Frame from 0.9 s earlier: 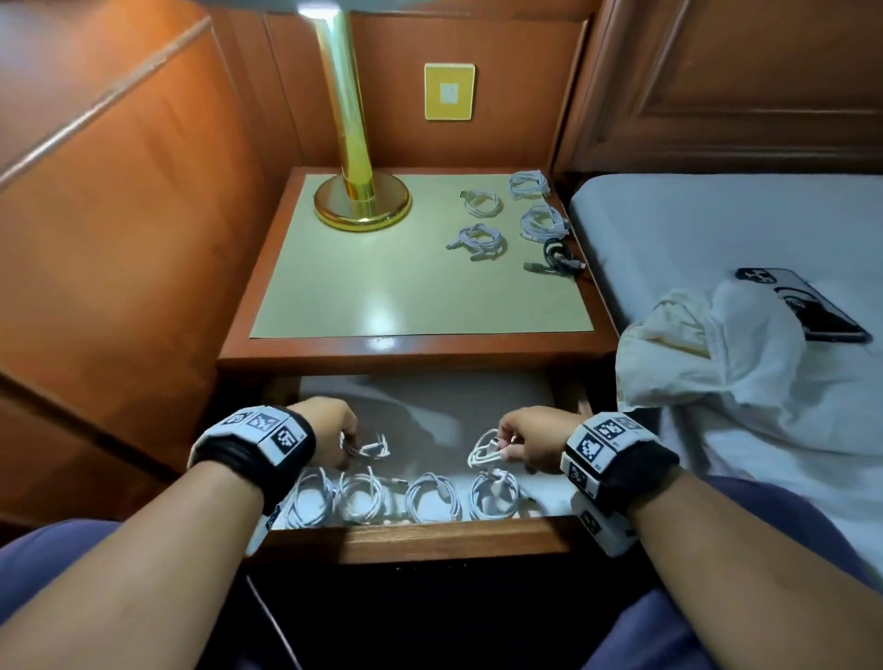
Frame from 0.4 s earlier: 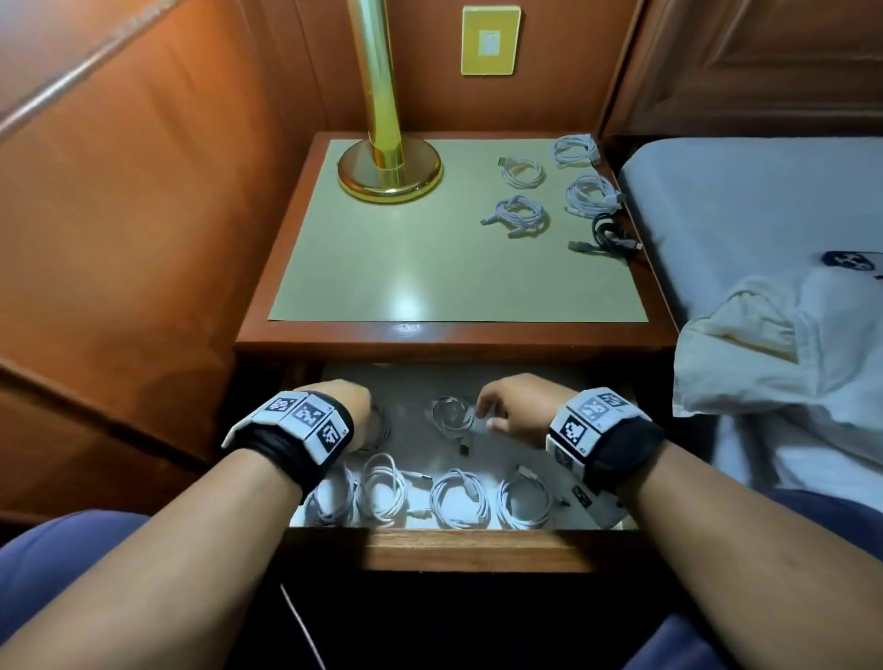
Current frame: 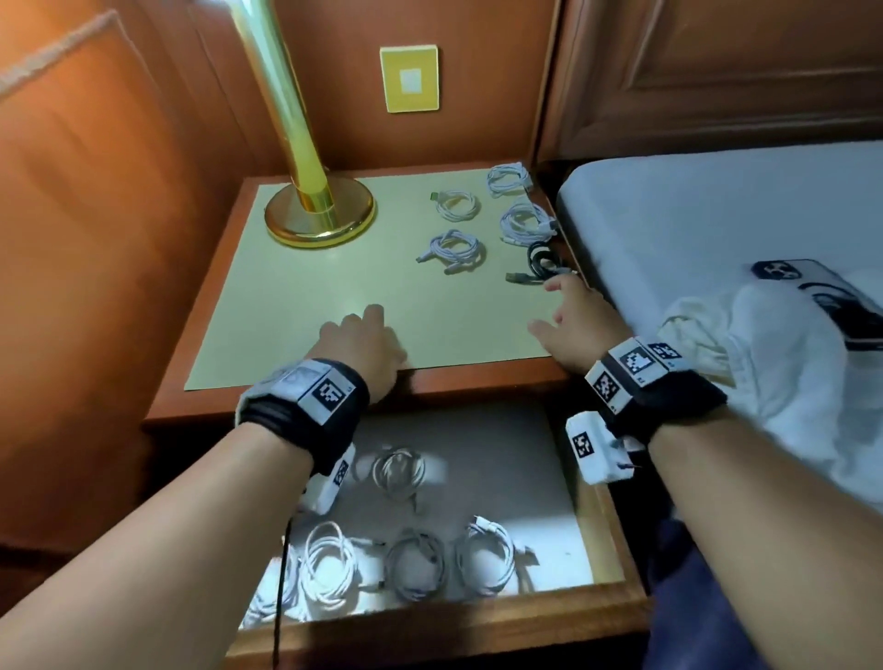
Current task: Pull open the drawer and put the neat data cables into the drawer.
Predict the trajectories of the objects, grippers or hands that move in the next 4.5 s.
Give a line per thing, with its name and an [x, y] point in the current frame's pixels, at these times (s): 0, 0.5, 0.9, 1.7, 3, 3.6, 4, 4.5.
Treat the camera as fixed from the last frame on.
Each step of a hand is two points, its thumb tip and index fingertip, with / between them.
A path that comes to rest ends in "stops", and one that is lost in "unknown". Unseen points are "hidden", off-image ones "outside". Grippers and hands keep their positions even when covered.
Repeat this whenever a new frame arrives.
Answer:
coiled white cable: [454, 250] [462, 249] [448, 323] [471, 492] [457, 481] stops
coiled black cable: [544, 263] [539, 272] [533, 329] [527, 530] [542, 520] stops
coiled off-white cable: [455, 206] [455, 206] [455, 206] [455, 206] [457, 249] [311, 466] [352, 457] [350, 464]
coiled white cable: [527, 224] [527, 224] [527, 224] [527, 224] [516, 249] [477, 477] [512, 469] [515, 464]
left hand: [398, 352]/[379, 314] [471, 313]/[452, 253] [439, 350]/[434, 337] [458, 521]/[487, 485] [460, 271]/[437, 257] [311, 510]/[284, 507] [329, 498]/[335, 477] [351, 370]/[324, 368]
right hand: [530, 321]/[546, 287] [539, 302]/[545, 274] [533, 351]/[539, 334] [545, 572]/[560, 545] [526, 273]/[526, 264] [511, 518]/[513, 508] [516, 495]/[511, 463] [510, 344]/[521, 345]

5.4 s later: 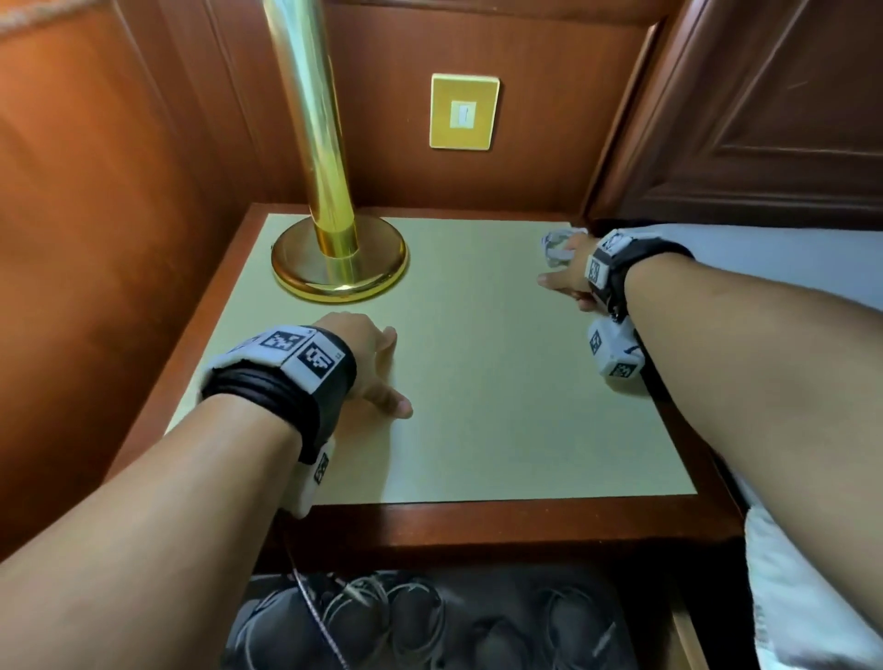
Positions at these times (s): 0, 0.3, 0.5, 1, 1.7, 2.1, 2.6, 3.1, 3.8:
wooden drawer: [448, 635] [448, 635] [448, 635] [448, 635] [418, 660] [422, 601] [422, 596] [417, 561] [417, 579]
coiled white cable: [560, 247] [573, 305] [567, 395] outside outside outside hidden hidden hidden
left hand: [408, 405]/[380, 327] [405, 409]/[381, 370] [408, 510]/[381, 490] outside outside outside outside/[318, 493] [315, 568]/[332, 462] [284, 544]/[334, 443]
right hand: [540, 280]/[564, 262] [562, 343]/[573, 317] [553, 428]/[564, 413] outside outside outside outside/[517, 502] [546, 571]/[478, 470] [510, 616]/[477, 474]

